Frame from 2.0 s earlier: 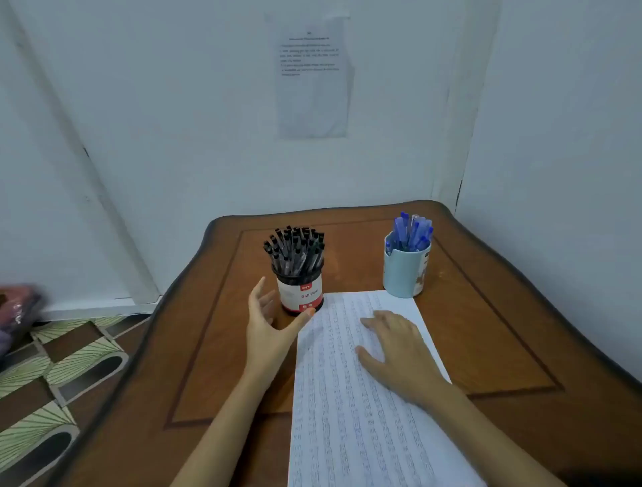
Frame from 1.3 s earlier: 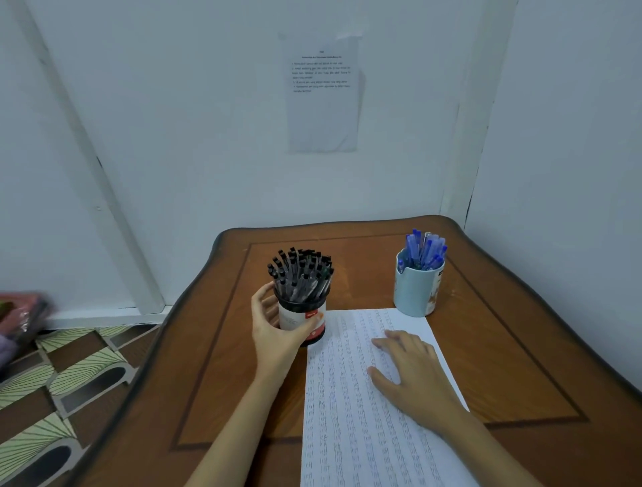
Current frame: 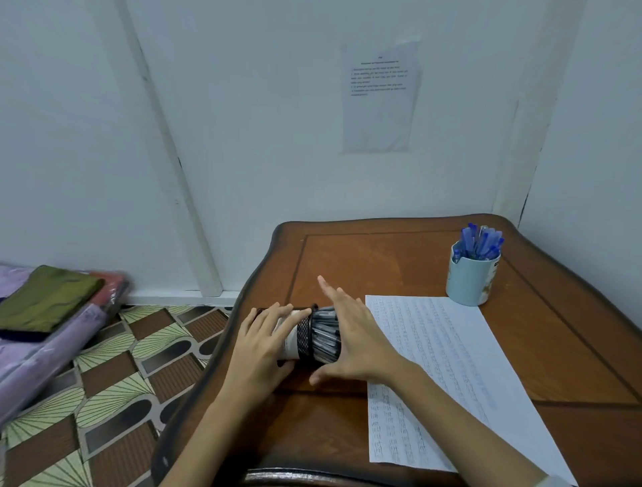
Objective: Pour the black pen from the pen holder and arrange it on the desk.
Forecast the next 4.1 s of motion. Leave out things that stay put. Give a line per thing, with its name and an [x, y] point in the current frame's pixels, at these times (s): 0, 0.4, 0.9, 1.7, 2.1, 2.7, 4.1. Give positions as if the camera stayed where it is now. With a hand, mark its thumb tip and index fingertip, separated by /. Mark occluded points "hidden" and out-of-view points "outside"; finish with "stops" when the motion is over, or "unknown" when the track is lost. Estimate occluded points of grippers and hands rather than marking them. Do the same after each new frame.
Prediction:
black mesh pen holder: [293, 335] [291, 336] [270, 330] [239, 330] [218, 322] [242, 312] [229, 320]
bunch of black pens: [325, 334] [321, 336] [318, 333] [313, 335] [309, 337] [308, 346] [306, 340]
left hand: [292, 372]/[306, 311] [284, 372]/[305, 313] [264, 366]/[281, 308] [239, 361]/[243, 303] [221, 349]/[210, 295] [258, 334]/[228, 288] [254, 333]/[199, 303]
right hand: [305, 381]/[319, 276] [312, 359]/[313, 278] [322, 358]/[320, 292] [312, 360]/[315, 298] [307, 357]/[311, 304] [301, 372]/[310, 303] [291, 364]/[314, 313]

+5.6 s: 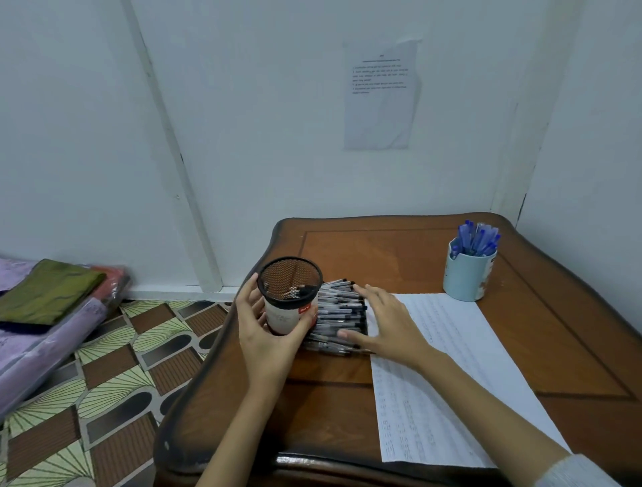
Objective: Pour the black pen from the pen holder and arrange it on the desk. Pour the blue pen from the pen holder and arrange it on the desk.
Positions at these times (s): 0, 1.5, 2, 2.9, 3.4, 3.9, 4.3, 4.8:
black mesh pen holder: [289, 295] [377, 256] stops
bunch of black pens: [333, 319] [319, 313] stops
light blue pen holder: [467, 273] [467, 273] [470, 272] [576, 303] [600, 328] [641, 336] outside outside
bunch of blue pens: [475, 239] [475, 239] [477, 239] [543, 296] [572, 326] [591, 344] [615, 349] [607, 348]
left hand: [316, 311]/[260, 274] [428, 294]/[410, 268] [450, 324]/[423, 301] [446, 321]/[428, 309] [608, 368]/[557, 280] [595, 362]/[569, 319] [636, 372]/[583, 320] [604, 364]/[571, 319]
right hand: [339, 331]/[353, 284] [467, 310]/[472, 295] [449, 274]/[485, 245] [552, 325]/[567, 273] [594, 349]/[577, 296] outside/[622, 305] outside outside

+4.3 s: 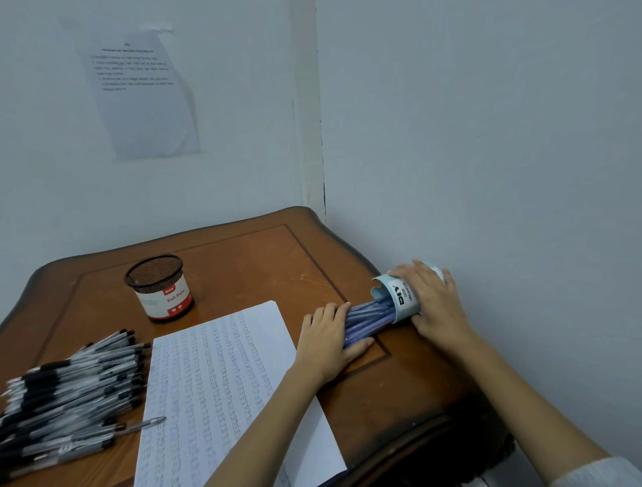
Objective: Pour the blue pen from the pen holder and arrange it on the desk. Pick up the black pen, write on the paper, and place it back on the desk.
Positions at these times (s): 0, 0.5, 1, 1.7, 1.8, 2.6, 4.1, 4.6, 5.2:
light blue pen holder: [404, 294] [429, 279] [412, 280] [329, 263] [304, 263] [255, 262] stops
bunch of blue pens: [365, 321] [362, 321] [366, 324] [344, 336] stops
slim whitish pen: [125, 431] [125, 431] [125, 431] [125, 431] [125, 431] [125, 431] [125, 431] [116, 427] [232, 329]
left hand: [378, 337]/[353, 297] [368, 333]/[346, 298] [383, 336]/[354, 292] [236, 330]/[226, 315] [226, 338]/[217, 323] [224, 344]/[213, 320] [72, 448]/[63, 410] [63, 448]/[56, 408] [74, 453]/[76, 415]
right hand: [420, 312]/[392, 270] [430, 302]/[436, 257] [396, 305]/[420, 258] [313, 278]/[346, 239] [291, 274]/[322, 239] [244, 271]/[274, 243] [129, 424]/[132, 414] [127, 414]/[125, 408] [211, 360]/[219, 358]

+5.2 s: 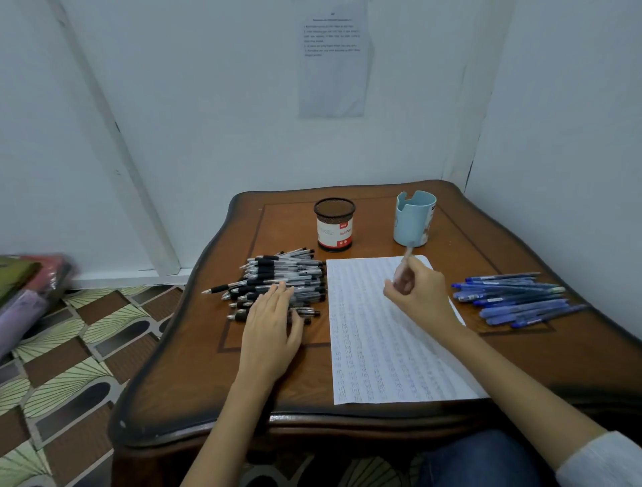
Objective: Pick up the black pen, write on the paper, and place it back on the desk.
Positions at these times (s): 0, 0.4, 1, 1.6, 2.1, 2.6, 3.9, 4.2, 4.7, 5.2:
slim whitish pen: [403, 264] [481, 290] [471, 308] [472, 308] [435, 300] [154, 427] hidden hidden hidden hidden
clear pen with black grip: [270, 320] [270, 320] [270, 320] [270, 320] [270, 320] [270, 320] [270, 320] [270, 320] [280, 313] [394, 293]
left hand: [295, 313]/[293, 290] [408, 326]/[395, 296] [430, 350]/[406, 310] [431, 350]/[407, 311] [353, 301]/[355, 288] [57, 468]/[83, 447] [122, 375]/[137, 362] [240, 324]/[239, 308] [262, 328]/[247, 300] [303, 317]/[298, 293]
right hand: [387, 282]/[397, 281] [435, 289]/[450, 310] [444, 322]/[463, 335] [446, 323]/[464, 334] [402, 306]/[417, 292] [133, 433]/[137, 416] [176, 367]/[164, 362] [278, 312]/[274, 306] [300, 314]/[302, 314] [399, 245]/[380, 258]

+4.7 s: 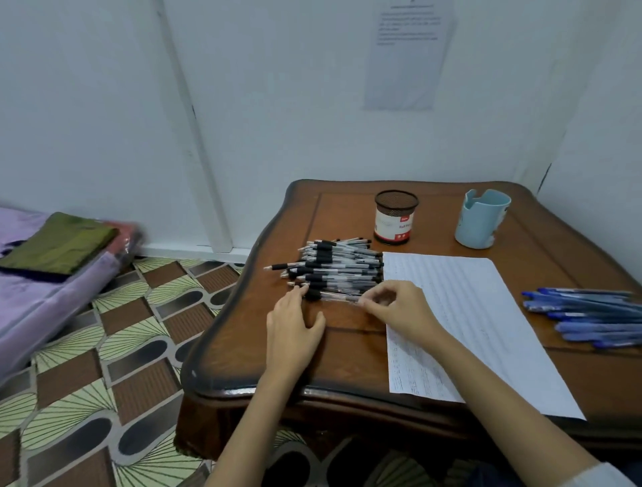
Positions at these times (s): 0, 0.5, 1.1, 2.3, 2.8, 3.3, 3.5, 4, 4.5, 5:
clear pen with black grip: [336, 297] [461, 291] [547, 307] [557, 323] [562, 324] [563, 324] [561, 324] [572, 318] [544, 322] [528, 316]
left hand: [319, 308]/[307, 280] [360, 303]/[358, 279] [484, 335]/[474, 311] [486, 340]/[472, 316] [485, 340]/[471, 315] [485, 340]/[473, 316] [486, 341]/[474, 316] [485, 340]/[472, 316] [470, 327]/[458, 311] [439, 314]/[420, 294]
right hand: [357, 300]/[360, 300] [471, 242]/[450, 253] [569, 274]/[517, 296] [523, 328]/[545, 345] [526, 326]/[550, 342] [524, 327]/[547, 343] [523, 328]/[548, 342] [531, 303]/[542, 326] [540, 295]/[517, 295] [524, 299]/[504, 296]

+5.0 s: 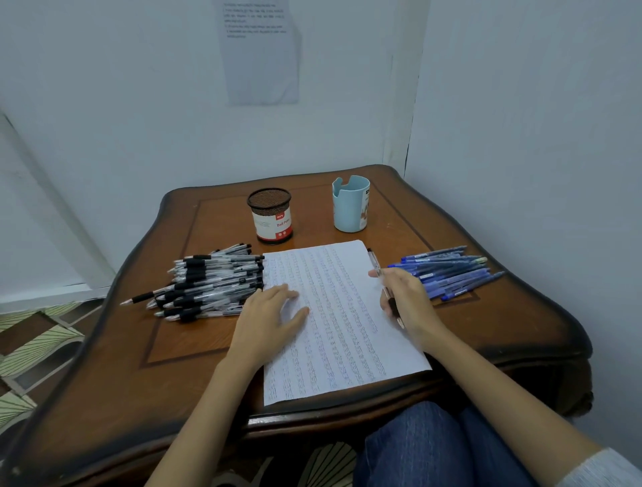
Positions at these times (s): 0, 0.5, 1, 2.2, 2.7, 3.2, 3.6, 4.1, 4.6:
clear pen with black grip: [386, 288] [324, 248] [309, 230] [307, 237] stops
clear pen with black grip: hidden hidden hidden [285, 232] [357, 250] [396, 281] [408, 292] stops
right hand: [382, 273]/[368, 274] [322, 250]/[324, 255] [305, 228]/[310, 228] [300, 202]/[291, 208] [357, 208]/[338, 210] [366, 270]/[367, 293] [369, 291]/[395, 313] [382, 305]/[401, 314] [384, 309]/[398, 314]

